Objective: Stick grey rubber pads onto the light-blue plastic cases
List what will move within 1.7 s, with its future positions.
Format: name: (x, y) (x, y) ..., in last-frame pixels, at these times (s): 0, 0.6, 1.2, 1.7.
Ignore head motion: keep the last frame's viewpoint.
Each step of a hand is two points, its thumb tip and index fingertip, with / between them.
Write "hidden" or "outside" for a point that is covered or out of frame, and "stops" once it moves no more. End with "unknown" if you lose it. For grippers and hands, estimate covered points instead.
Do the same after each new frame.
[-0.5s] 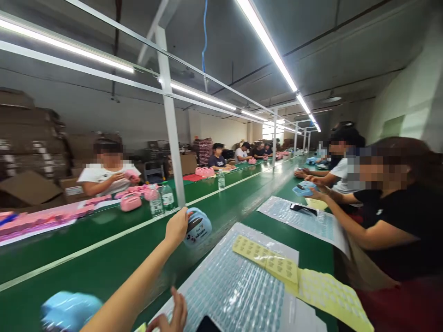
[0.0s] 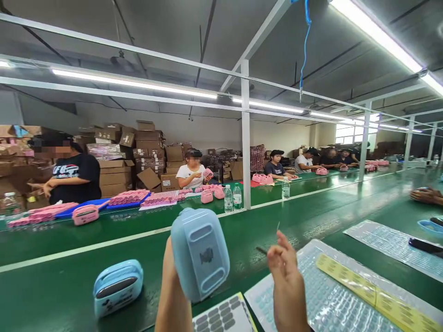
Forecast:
light-blue plastic case: (263, 236) (229, 267) (233, 272) (233, 271)
grey rubber pad: (262, 250) (250, 262) (258, 273) (258, 274)
thin metal pick tool: (278, 229) (253, 215) (261, 217) (264, 218)
right hand: (271, 252)/(266, 259) (262, 247)/(260, 264) (270, 258)/(266, 276) (268, 260)/(268, 274)

